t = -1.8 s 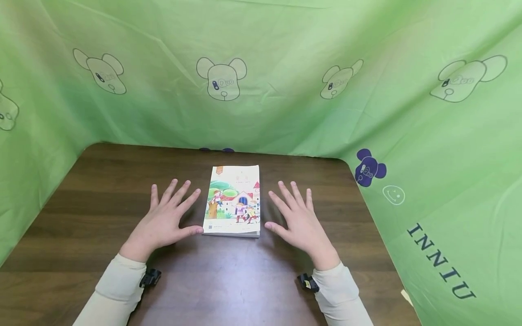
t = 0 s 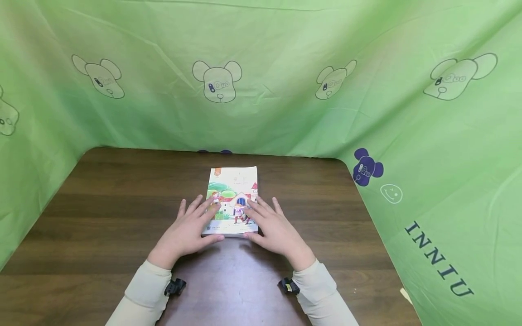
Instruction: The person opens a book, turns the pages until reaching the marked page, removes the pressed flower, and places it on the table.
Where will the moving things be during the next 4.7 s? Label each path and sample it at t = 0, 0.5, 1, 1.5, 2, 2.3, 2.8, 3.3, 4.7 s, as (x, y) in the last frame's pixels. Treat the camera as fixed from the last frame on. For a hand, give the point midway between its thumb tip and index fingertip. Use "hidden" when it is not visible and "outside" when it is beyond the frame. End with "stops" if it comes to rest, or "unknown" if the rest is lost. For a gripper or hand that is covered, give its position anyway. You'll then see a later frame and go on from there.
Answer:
illustrated paperback book: (231, 202) (231, 202) (231, 202) (231, 203) (231, 202) (230, 202) (230, 202) (225, 201) (218, 205)
left hand: (236, 221) (239, 225) (238, 226) (238, 224) (233, 222) (230, 218) (213, 200) (205, 203) (221, 224)
right hand: (257, 221) (259, 224) (259, 226) (260, 217) (269, 203) (263, 216) (258, 229) (258, 229) (264, 231)

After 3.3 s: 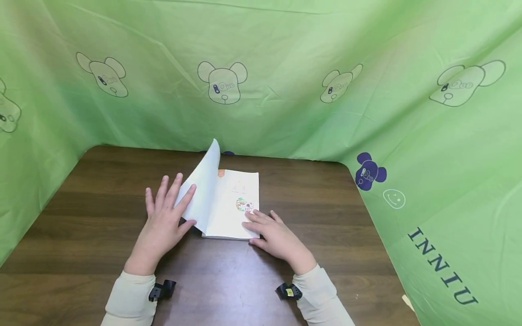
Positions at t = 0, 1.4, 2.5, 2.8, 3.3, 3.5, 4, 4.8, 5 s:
left hand: (208, 206) (223, 227) (239, 236) (239, 234) (237, 228) (235, 220) (222, 209) (225, 215) (224, 219)
right hand: (260, 232) (267, 234) (273, 230) (271, 227) (277, 215) (278, 214) (275, 219) (266, 233) (266, 233)

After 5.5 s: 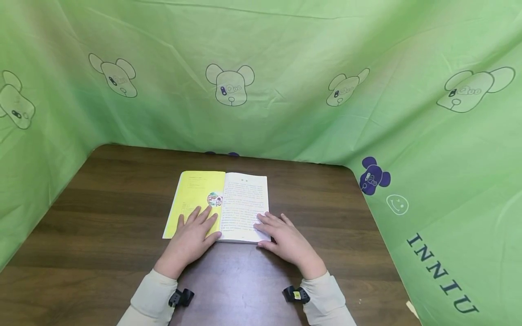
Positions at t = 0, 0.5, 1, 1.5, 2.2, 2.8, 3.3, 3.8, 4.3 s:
left hand: (232, 224) (232, 225) (237, 227) (243, 234) (242, 228) (233, 208) (232, 211) (232, 220) (231, 225)
right hand: (270, 234) (272, 235) (276, 238) (276, 231) (282, 217) (278, 222) (274, 229) (271, 232) (269, 234)

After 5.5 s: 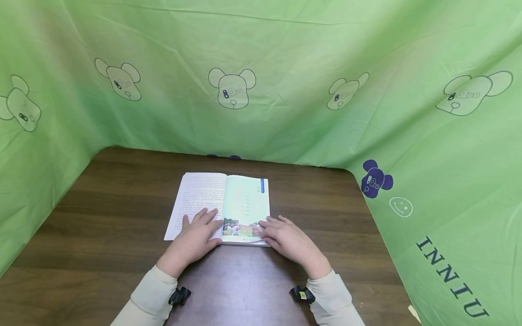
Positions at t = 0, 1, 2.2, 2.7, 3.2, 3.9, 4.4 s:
left hand: (236, 231) (243, 233) (231, 215) (231, 220) (229, 226) unknown
right hand: (276, 239) (279, 220) (272, 237) (272, 237) unknown

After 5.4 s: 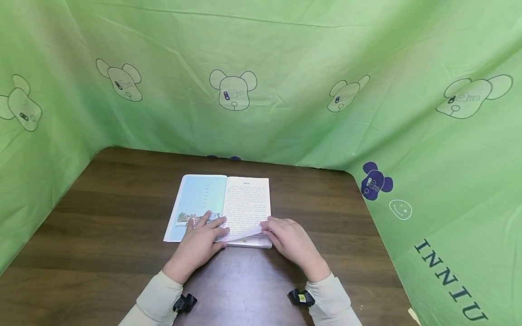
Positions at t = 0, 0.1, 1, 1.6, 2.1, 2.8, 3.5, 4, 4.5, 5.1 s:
left hand: (241, 237) (241, 237) (231, 213) (231, 219) (230, 226) (233, 231) (234, 233) (238, 238) (242, 241) (241, 235)
right hand: (276, 229) (276, 229) (273, 237) (273, 241) (272, 240) (272, 241) (276, 242) (278, 242) (279, 231) (282, 223)

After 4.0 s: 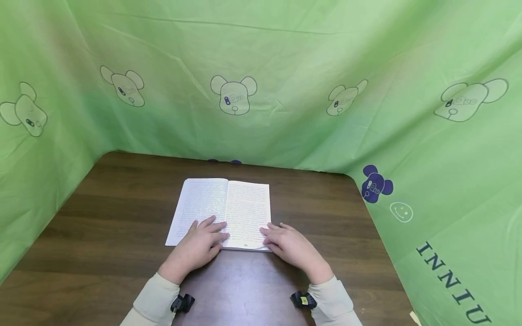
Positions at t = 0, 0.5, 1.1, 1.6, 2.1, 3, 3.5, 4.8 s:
left hand: (239, 240) (243, 244) (242, 237) (231, 216) (229, 218) (231, 229) (230, 232) (237, 235)
right hand: (279, 244) (279, 234) (282, 226) (281, 227) (278, 230) (274, 237) (273, 241) (279, 245)

